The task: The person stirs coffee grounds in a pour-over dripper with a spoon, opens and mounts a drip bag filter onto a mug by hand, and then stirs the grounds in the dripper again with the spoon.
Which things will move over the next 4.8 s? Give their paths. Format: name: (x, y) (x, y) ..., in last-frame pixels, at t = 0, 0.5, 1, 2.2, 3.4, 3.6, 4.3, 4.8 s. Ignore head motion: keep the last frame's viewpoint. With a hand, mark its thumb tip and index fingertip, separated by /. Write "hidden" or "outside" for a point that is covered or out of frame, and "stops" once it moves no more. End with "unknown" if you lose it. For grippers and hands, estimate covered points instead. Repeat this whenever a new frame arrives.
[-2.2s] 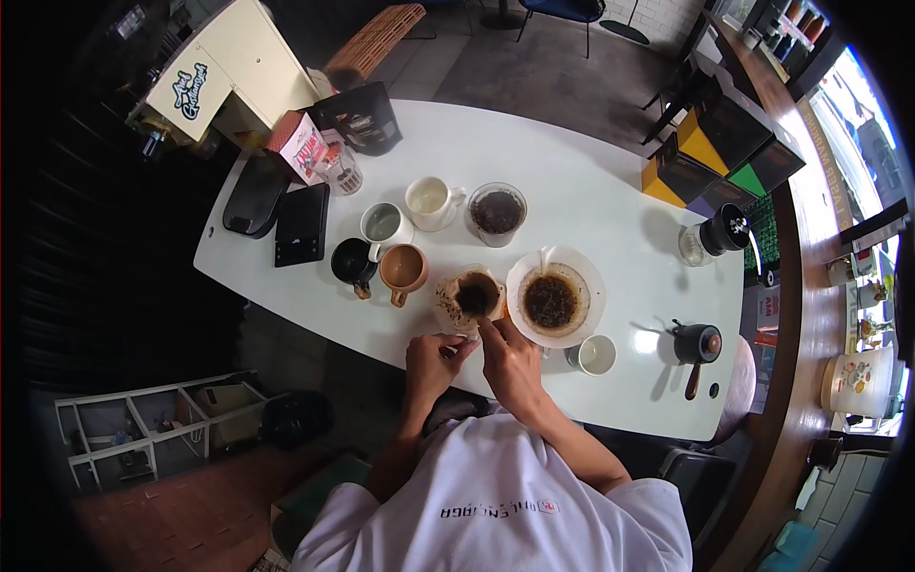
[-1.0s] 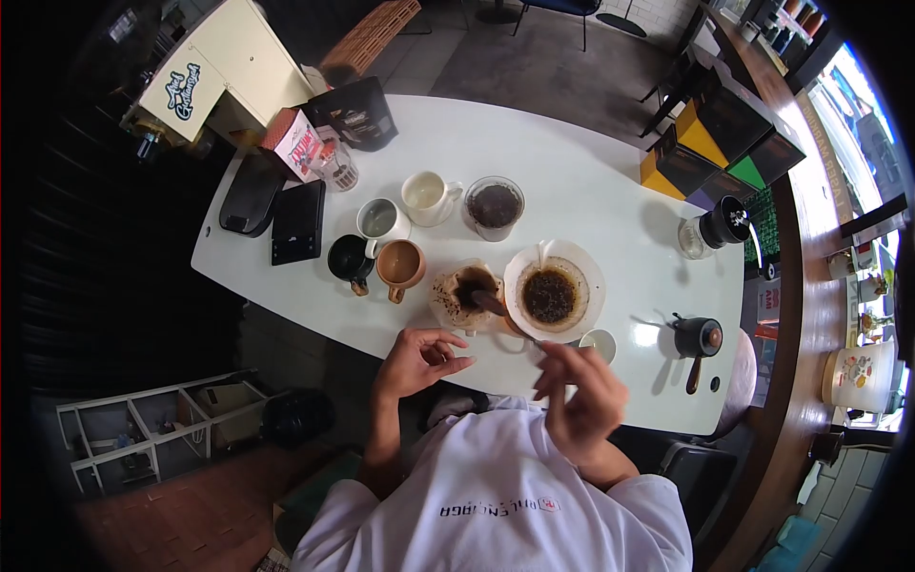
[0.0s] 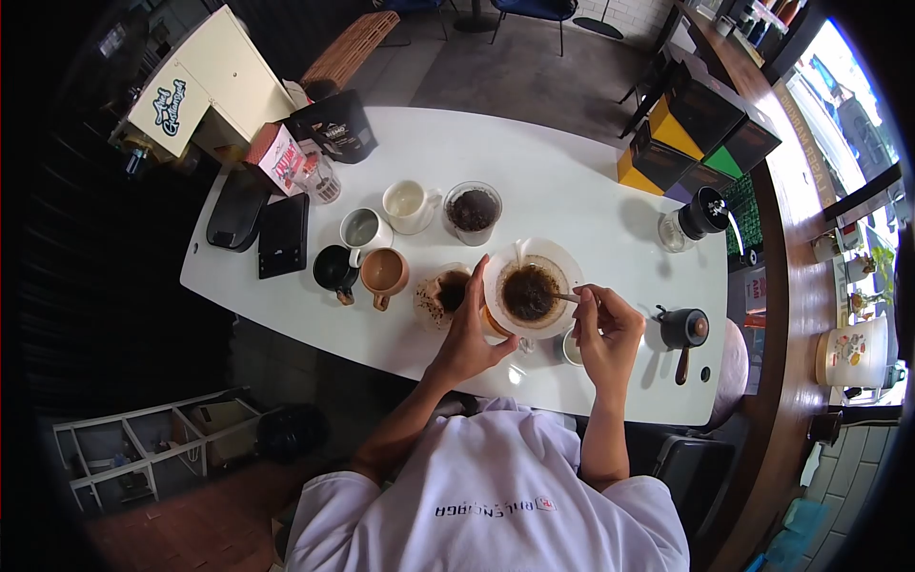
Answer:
left hand: (519, 337)/(482, 256) (525, 339)/(493, 265) (526, 340)/(510, 283) (525, 330)/(517, 286) (523, 322)/(522, 298) (523, 323)/(523, 300) (524, 322)/(522, 296) (528, 329)/(520, 293)
right hand: (584, 288)/(575, 291) (590, 288)/(584, 291) (590, 292)/(585, 292) (590, 286)/(584, 286) (612, 281)/(595, 285) (611, 282)/(595, 285) (591, 288)/(583, 284) (594, 284)/(581, 289)

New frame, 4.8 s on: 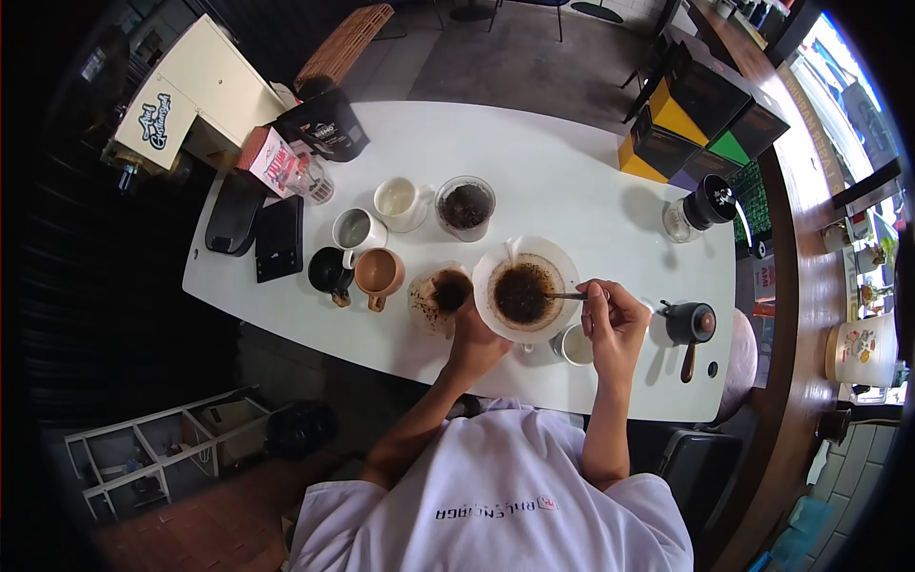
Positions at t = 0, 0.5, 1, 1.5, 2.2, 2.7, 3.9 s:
right hand: (591, 283)/(578, 288) (609, 281)/(592, 284) (585, 309)/(579, 298) (586, 304)/(579, 291) (581, 302)/(572, 298) (586, 303)/(574, 306) (600, 296)/(587, 297)

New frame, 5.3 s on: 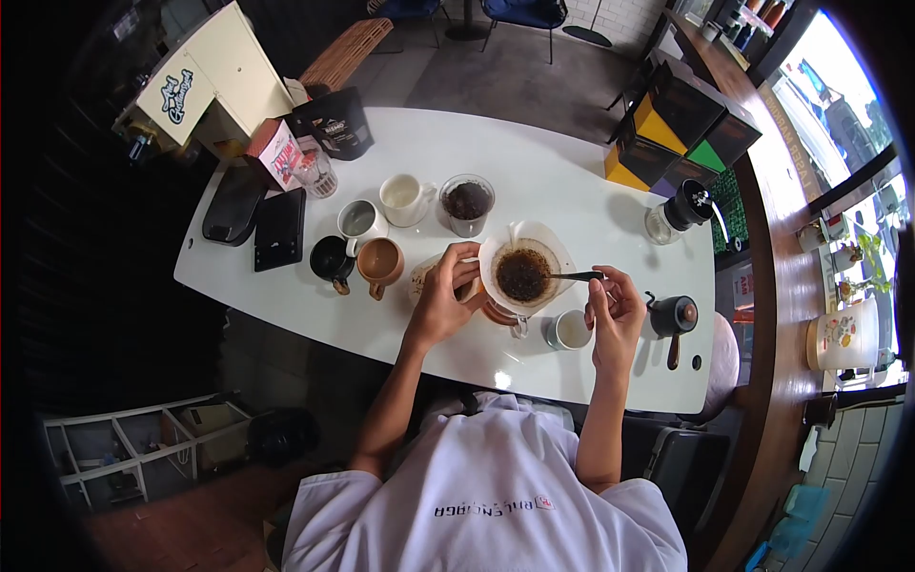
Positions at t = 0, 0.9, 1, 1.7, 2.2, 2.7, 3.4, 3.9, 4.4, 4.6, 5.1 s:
left hand: (493, 297)/(480, 248) (525, 312)/(490, 233) (528, 310)/(489, 229) (521, 307)/(515, 269) (524, 308)/(517, 271) (528, 308)/(520, 272) (526, 304)/(517, 274) (526, 305)/(517, 275) (530, 305)/(518, 274) (528, 306)/(517, 275) (526, 308)/(514, 268)
right hand: (592, 280)/(593, 269) (599, 295)/(597, 284) (599, 296)/(597, 284) (593, 285)/(587, 279) (589, 287)/(585, 283) (583, 288)/(586, 281) (583, 287)/(586, 280) (581, 286)/(585, 278) (580, 281)/(584, 276) (580, 278)/(580, 278) (581, 277)/(576, 283)

